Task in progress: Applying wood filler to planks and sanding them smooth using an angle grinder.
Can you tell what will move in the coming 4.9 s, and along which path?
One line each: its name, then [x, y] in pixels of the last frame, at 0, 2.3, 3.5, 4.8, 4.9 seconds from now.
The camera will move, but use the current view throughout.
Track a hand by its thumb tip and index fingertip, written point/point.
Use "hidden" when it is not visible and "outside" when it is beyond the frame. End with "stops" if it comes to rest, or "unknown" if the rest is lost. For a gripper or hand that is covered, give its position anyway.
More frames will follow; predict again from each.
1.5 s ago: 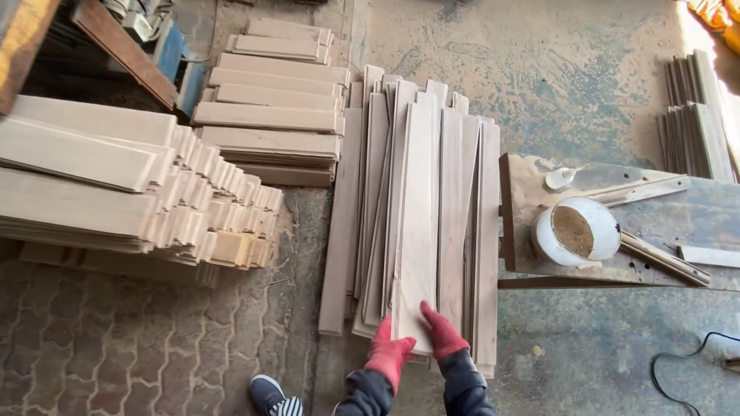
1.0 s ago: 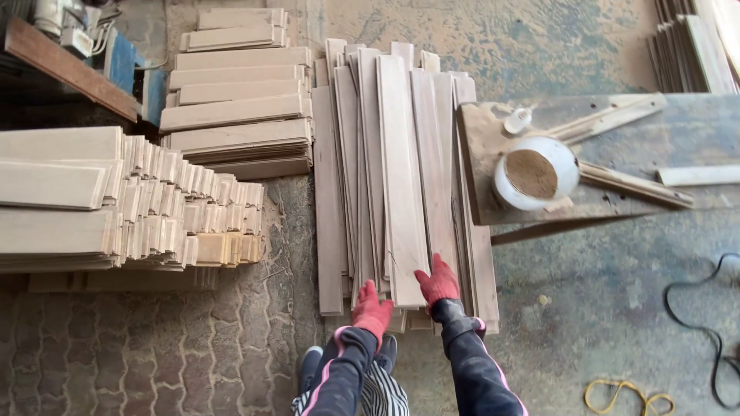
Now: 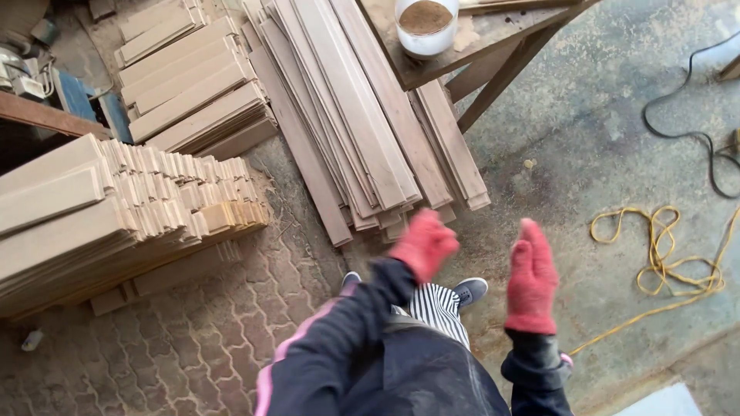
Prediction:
long pale wooden plank with a crack: [353, 87] [346, 130] [367, 161] outside outside
left hand: [430, 215]/[439, 220] [406, 307]/[416, 293] [410, 218]/[405, 225] outside [734, 75]/[725, 58]
right hand: [519, 244]/[528, 222] [382, 203]/[375, 189] [470, 296]/[478, 245] outside outside

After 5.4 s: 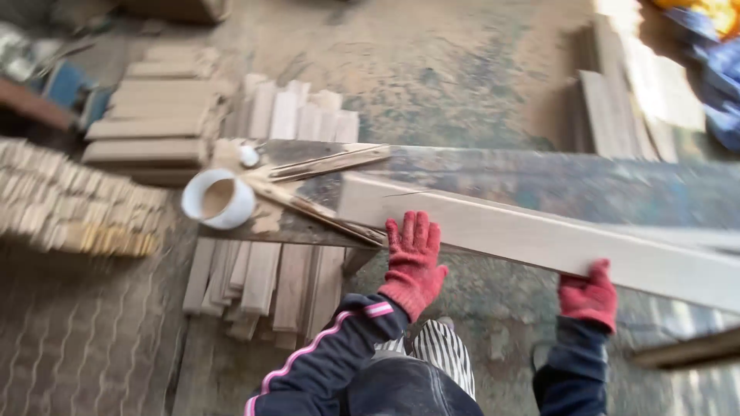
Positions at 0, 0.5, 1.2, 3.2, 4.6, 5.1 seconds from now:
long pale wooden plank with a crack: [567, 246] [550, 151] [648, 44] [466, 143] stops
small white glue bottle: [249, 155] [249, 155] [249, 155] [249, 155] [380, 206] hidden
flat metal scraper blade: outside outside outside [475, 208] [399, 162] [399, 162]
left hand: [444, 270]/[437, 225] [408, 216]/[397, 202] [399, 209]/[402, 199] [341, 171]/[312, 179] [384, 207]/[386, 199] [375, 196]/[372, 196]
right hand: [603, 263]/[598, 259] [547, 219]/[538, 222] [591, 182]/[601, 178] [473, 208]/[466, 198] [393, 196]/[388, 191] [398, 187]/[397, 190]

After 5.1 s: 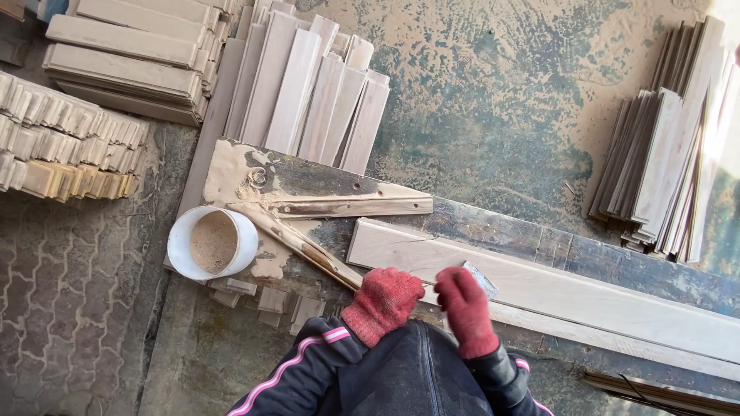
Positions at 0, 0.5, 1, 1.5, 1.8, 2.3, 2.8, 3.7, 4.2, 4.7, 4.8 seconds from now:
small white glue bottle: hidden hidden hidden [424, 277] [451, 270] hidden hidden hidden hidden hidden hidden
left hand: [418, 291]/[414, 291] [419, 296]/[416, 288] [407, 295]/[404, 291] [415, 269]/[415, 258] [378, 261]/[358, 232] stops
right hand: [445, 279]/[442, 280] [432, 296]/[425, 287] [455, 276]/[453, 270] [410, 290]/[420, 264] [439, 265]/[443, 246] [438, 259]/[435, 242] [438, 256]/[434, 239] [432, 255]/[429, 240] [440, 254]/[438, 239] stops

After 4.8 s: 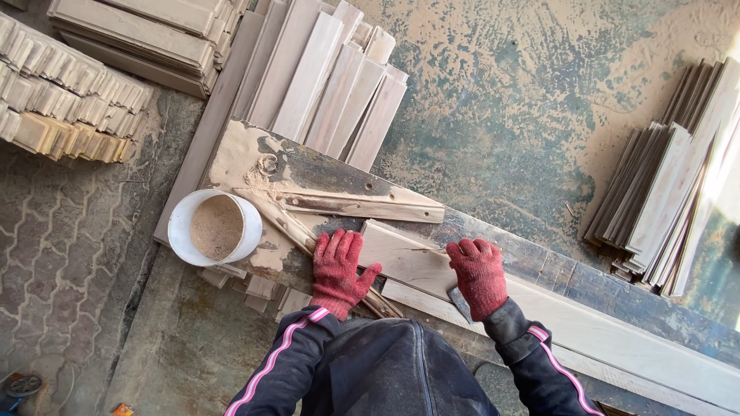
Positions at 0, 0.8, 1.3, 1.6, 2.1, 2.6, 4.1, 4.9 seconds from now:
right hand: [447, 268]/[449, 252] [427, 260]/[427, 249] [418, 260]/[417, 249] [422, 253]/[415, 246] [436, 254]/[426, 246] [442, 260]/[441, 249] [444, 262]/[447, 251] [451, 268]/[453, 255]

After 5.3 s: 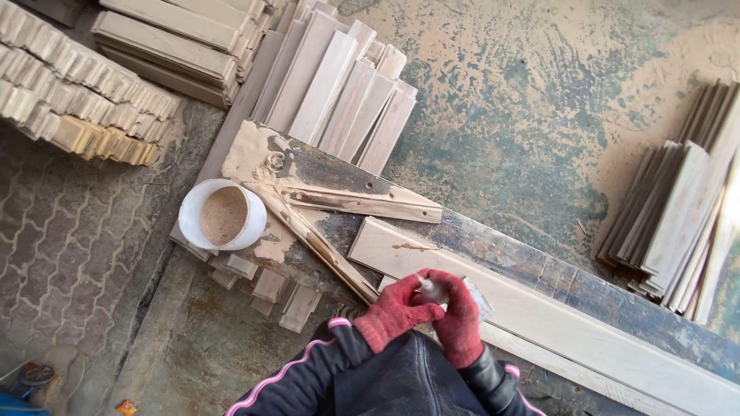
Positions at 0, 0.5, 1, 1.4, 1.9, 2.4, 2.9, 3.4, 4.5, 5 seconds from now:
small white glue bottle: [434, 290] [314, 269] [298, 259] [294, 260] [301, 257] stops
flat metal scraper blade: [476, 300] [468, 291] [394, 242] [327, 186] [270, 157] [260, 178] [275, 188] [329, 198] [398, 237] [409, 237]
left hand: [433, 312]/[429, 271] [336, 270]/[311, 255] [322, 261]/[299, 245] [304, 273]/[286, 248] [294, 245]/[277, 228] [310, 235]/[292, 221] [299, 216]/[278, 199] [321, 255]/[311, 231] [298, 258]/[285, 238] [336, 284]/[333, 268]
right hand: [425, 300]/[433, 277] [456, 307]/[480, 276] [401, 241]/[397, 229] [345, 206]/[317, 194] [289, 166]/[275, 132] [272, 174]/[261, 170] [288, 193]/[283, 181] [348, 205]/[341, 194] [416, 240]/[405, 227] [427, 240]/[418, 230]

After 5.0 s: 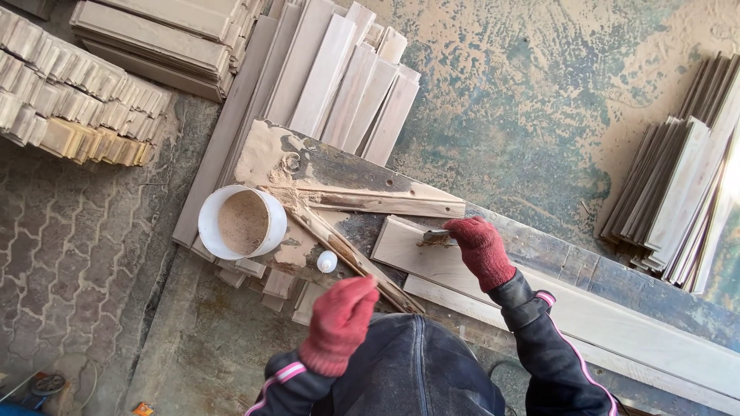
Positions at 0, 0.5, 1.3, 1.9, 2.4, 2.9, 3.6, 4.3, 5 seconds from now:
flat metal scraper blade: [437, 236] [445, 239] [446, 236] [444, 231] [443, 233] [427, 231] [426, 230] [461, 211] [448, 225]
left hand: [373, 292]/[371, 277] [396, 265]/[394, 249] [401, 259]/[397, 243] stops
right hand: [454, 237]/[445, 227] [459, 234]/[453, 233] [459, 238]/[454, 234] [453, 234]/[450, 226] [440, 242]/[451, 228] [430, 238]/[440, 227] [424, 240]/[436, 228] [446, 223]/[462, 210] [442, 236]/[458, 224]

